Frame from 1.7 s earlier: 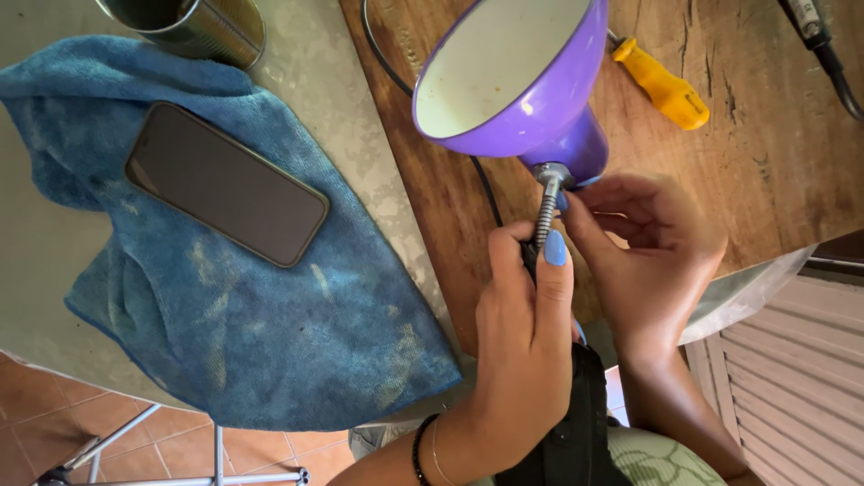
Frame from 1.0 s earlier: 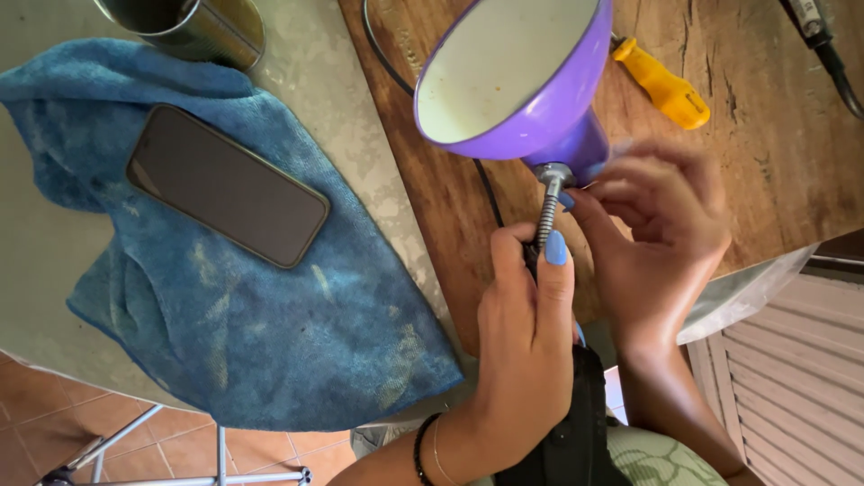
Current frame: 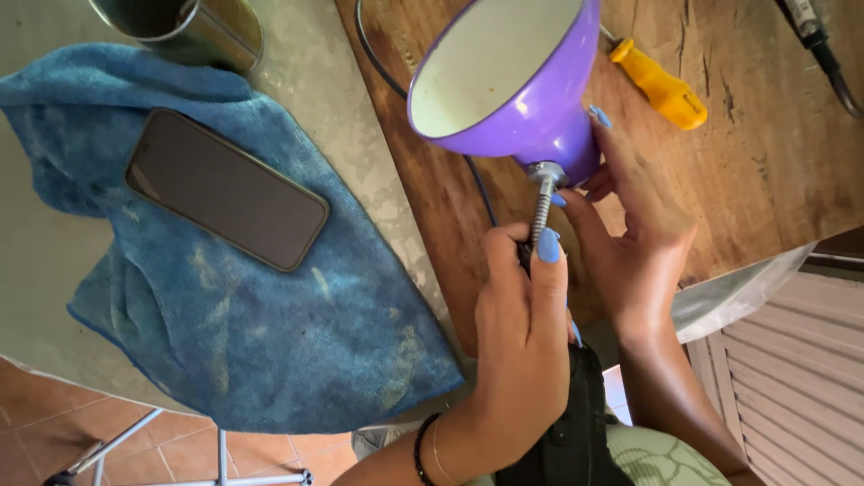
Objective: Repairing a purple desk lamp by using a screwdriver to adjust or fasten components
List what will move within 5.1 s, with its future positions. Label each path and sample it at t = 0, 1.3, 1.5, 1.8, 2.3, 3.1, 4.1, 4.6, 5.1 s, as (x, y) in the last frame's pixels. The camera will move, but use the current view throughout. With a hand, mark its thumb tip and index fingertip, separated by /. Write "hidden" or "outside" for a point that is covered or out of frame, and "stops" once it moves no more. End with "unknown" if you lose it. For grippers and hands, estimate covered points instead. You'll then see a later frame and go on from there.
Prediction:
purple desk lamp: (535, 115) (547, 116) (546, 117) (547, 116) (556, 116) (544, 114) (544, 118) stops
right hand: (556, 189)/(602, 121) (563, 195)/(577, 194) (567, 187)/(577, 202) (562, 196)/(576, 194) (571, 210)/(588, 195) (565, 223)/(578, 196) (567, 197)/(575, 193) (564, 192)/(577, 195) (564, 185)/(591, 191)

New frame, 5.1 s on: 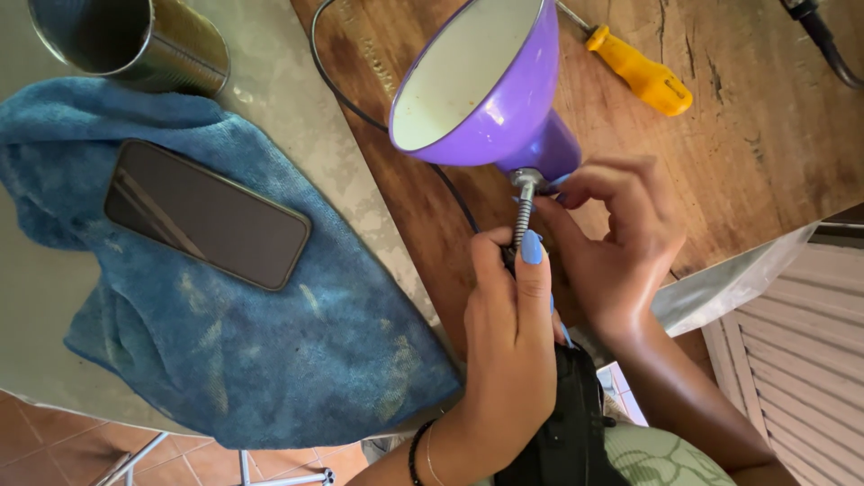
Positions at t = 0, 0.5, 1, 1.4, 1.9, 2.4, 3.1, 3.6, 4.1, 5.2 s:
yellow-handled screwdriver: (620, 54) (620, 54) (620, 54) (620, 54) (620, 54) (620, 54) (620, 54) (657, 50) (657, 328) (594, 312)
right hand: (539, 185)/(565, 191) (546, 184)/(573, 187) (542, 182)/(578, 179) (548, 187)/(569, 173) (541, 190)/(570, 175) (543, 190)/(572, 171) (631, 182)/(722, 69) (681, 89)/(717, 60) (640, 361)/(647, 361) (617, 371)/(616, 376)

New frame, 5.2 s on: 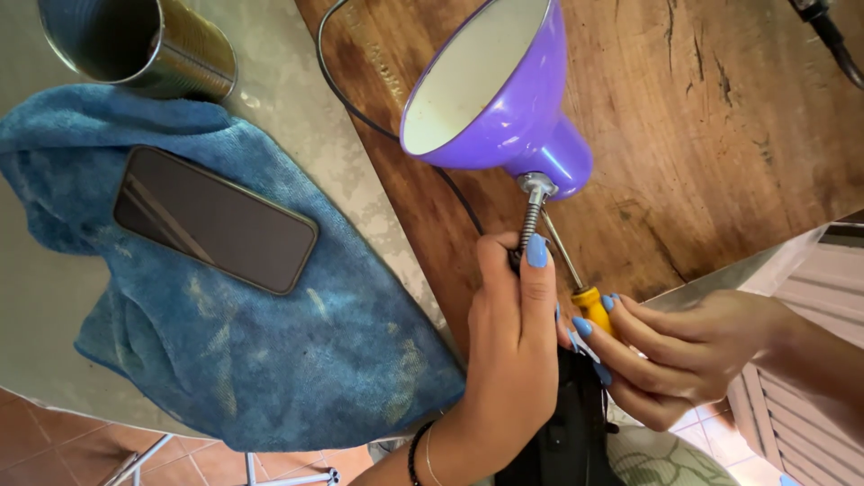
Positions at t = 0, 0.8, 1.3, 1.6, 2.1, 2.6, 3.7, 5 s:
purple desk lamp: (522, 126) (523, 124) (525, 124) (530, 123) (530, 124) (530, 124) (534, 123) (542, 121)
right hand: (618, 374)/(617, 379) (618, 375)/(624, 378) (621, 356)/(633, 379) (626, 353)/(638, 377) (630, 356)/(643, 384) (633, 373)/(633, 384) (579, 346)/(622, 372) (574, 436)/(583, 398)

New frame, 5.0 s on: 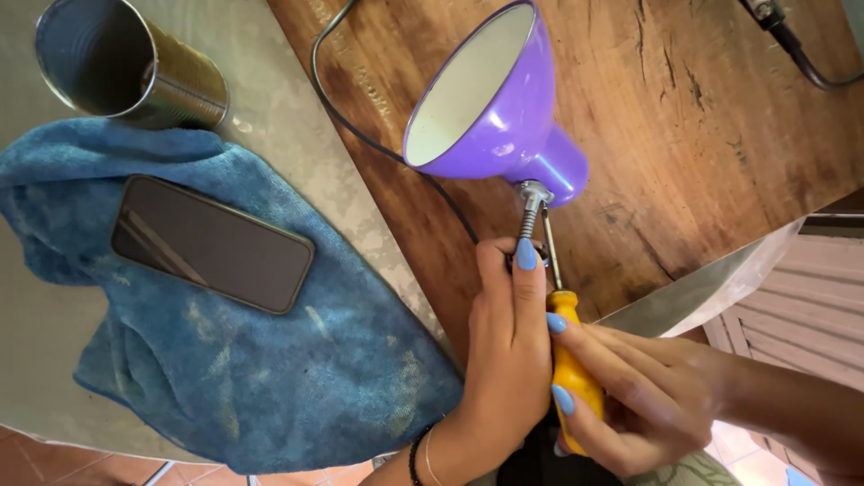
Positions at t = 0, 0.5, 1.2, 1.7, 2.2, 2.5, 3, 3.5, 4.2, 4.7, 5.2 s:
purple desk lamp: (518, 136) (519, 135) (521, 137) (522, 136) (518, 134) (514, 140) (520, 137) (518, 140) (519, 136) (500, 126) (479, 102)
yellow-handled screwdriver: (567, 324) (573, 329) (573, 325) (578, 325) (586, 328) (590, 332) (586, 331) (572, 326) (572, 329) (581, 322) (576, 293)
left hand: (526, 256)/(536, 264) (526, 255)/(538, 265) (528, 256)/(538, 264) (527, 256)/(538, 265) (526, 257)/(536, 260) (514, 260)/(525, 259) (518, 259)/(529, 267) (535, 311)/(510, 247) (521, 263)/(494, 232) (505, 244)/(519, 235) (509, 220)/(519, 242)
right hand: (566, 435)/(573, 397) (582, 445)/(589, 407) (584, 419)/(590, 400) (594, 425)/(593, 407) (614, 425)/(569, 404) (605, 429)/(573, 413) (588, 418)/(620, 411) (583, 404)/(502, 423) (567, 427)/(533, 409) (601, 462)/(566, 416) (601, 395)/(591, 362)

